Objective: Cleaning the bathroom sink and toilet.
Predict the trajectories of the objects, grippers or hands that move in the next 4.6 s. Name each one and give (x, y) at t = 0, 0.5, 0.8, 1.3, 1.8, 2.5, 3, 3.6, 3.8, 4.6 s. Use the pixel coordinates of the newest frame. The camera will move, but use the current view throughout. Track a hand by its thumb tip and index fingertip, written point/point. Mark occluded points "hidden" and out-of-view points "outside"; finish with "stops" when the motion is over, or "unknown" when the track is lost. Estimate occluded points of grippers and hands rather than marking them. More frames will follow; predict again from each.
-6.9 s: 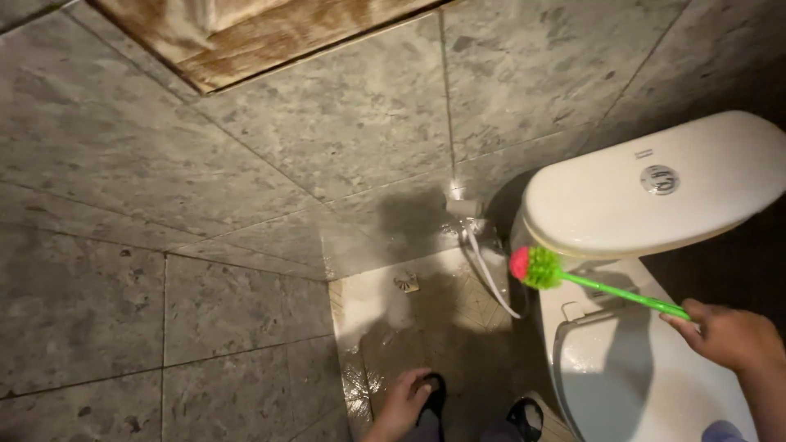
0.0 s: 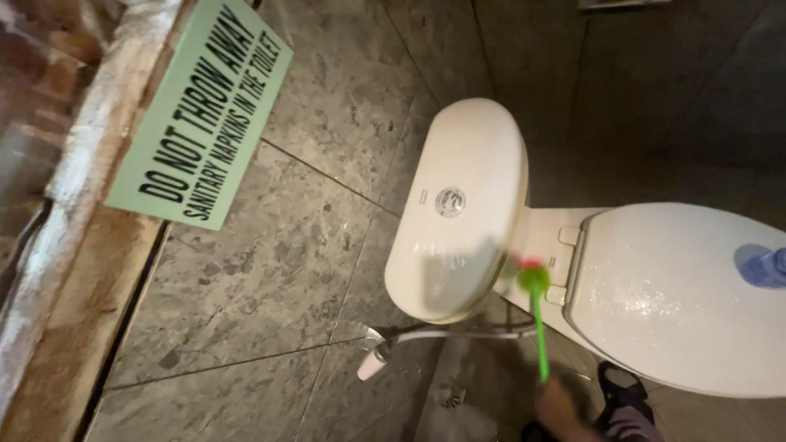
green toilet brush with pink tip: (539, 322) (547, 322) (569, 258) (575, 250) (652, 277) (688, 309) stops
clear plastic bottle: (766, 268) (766, 268) (766, 268) (766, 268) (766, 268) (773, 271) (706, 327) (716, 319) (705, 312) (719, 292)
right hand: (539, 374)/(544, 379) (557, 380)/(568, 381) (578, 329)/(582, 341) (600, 316)/(611, 324) (688, 329)/(720, 332) outside outside outside outside outside

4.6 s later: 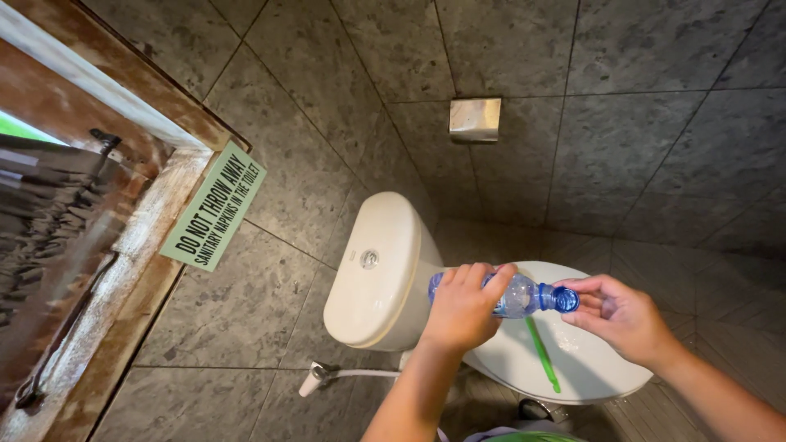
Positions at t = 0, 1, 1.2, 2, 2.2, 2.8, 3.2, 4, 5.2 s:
clear plastic bottle: (501, 295) (497, 288) (496, 288) (482, 320) (473, 331) (495, 364) (541, 439) outside hidden
blue bottle cap: (564, 300) (559, 292) (557, 293) (582, 303) (577, 288) (512, 355) (566, 438) outside hidden
left hand: (495, 313)/(513, 268) (492, 302)/(516, 260) (492, 303)/(514, 258) (481, 338)/(470, 290) (475, 350)/(458, 301) (507, 409)/(492, 339) outside/(546, 427) outside outside
right hand: (572, 316)/(566, 291) (565, 310)/(560, 284) (564, 309)/(559, 284) (579, 313)/(574, 296) (573, 298)/(568, 281) (544, 361)/(510, 362) outside outside (684, 354)/(683, 350)

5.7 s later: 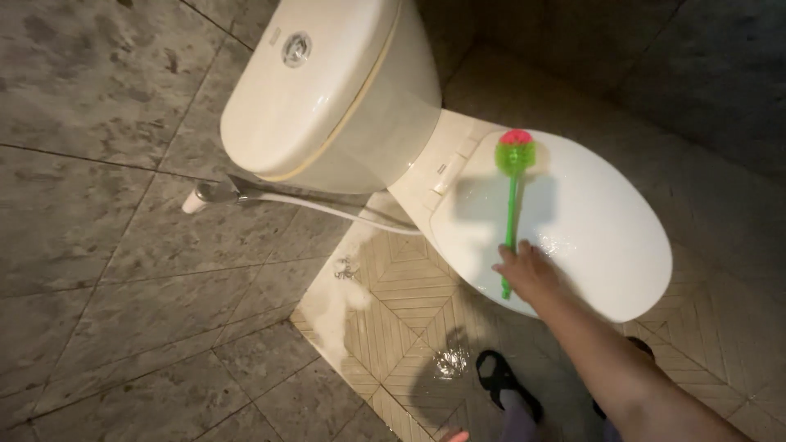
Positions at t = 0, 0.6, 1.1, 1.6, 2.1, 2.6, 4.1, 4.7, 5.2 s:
green toilet brush with pink tip: (512, 209) (627, 252) (567, 246) (524, 289) (483, 266) (483, 249) (510, 280) (581, 298) (614, 340)
right hand: (497, 269)/(501, 251) (644, 304)/(656, 317) (611, 262)/(622, 268) (563, 293)/(584, 289) (523, 247)/(546, 254) (552, 253)/(552, 241) (571, 276)/(589, 276) (632, 310)/(655, 310) (675, 334)/(700, 342)

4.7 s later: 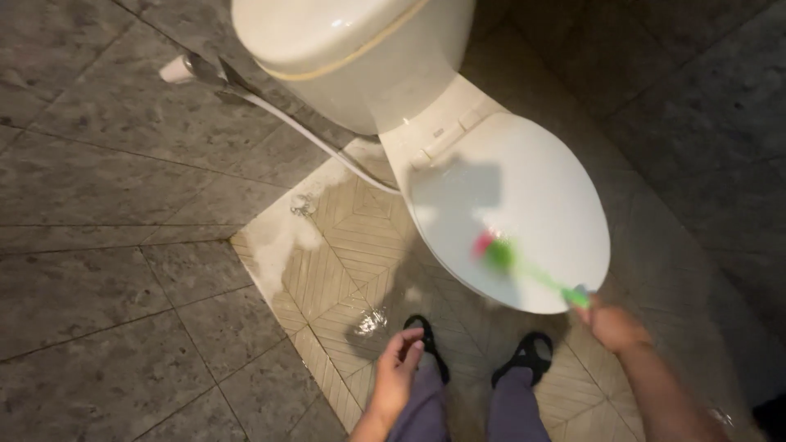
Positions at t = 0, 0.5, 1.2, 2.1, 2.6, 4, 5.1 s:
green toilet brush with pink tip: (540, 277) (546, 317) (599, 290) (601, 295) (597, 308) (627, 355) (535, 184)
white toilet lid with seat: (511, 212) (511, 212) (511, 212) (511, 212) (511, 212) (453, 217) (425, 95)
left hand: (421, 345)/(422, 334) (448, 350)/(450, 341) (467, 345)/(471, 338) (485, 325)/(484, 316) (509, 325)/(509, 314) (538, 318)/(539, 309) (380, 21)/outside
right hand: (572, 300)/(588, 306) (597, 328)/(610, 339) (604, 335)/(607, 342) (611, 343)/(615, 359) (625, 350)/(627, 352) (651, 409)/(638, 419) (530, 224)/(532, 236)

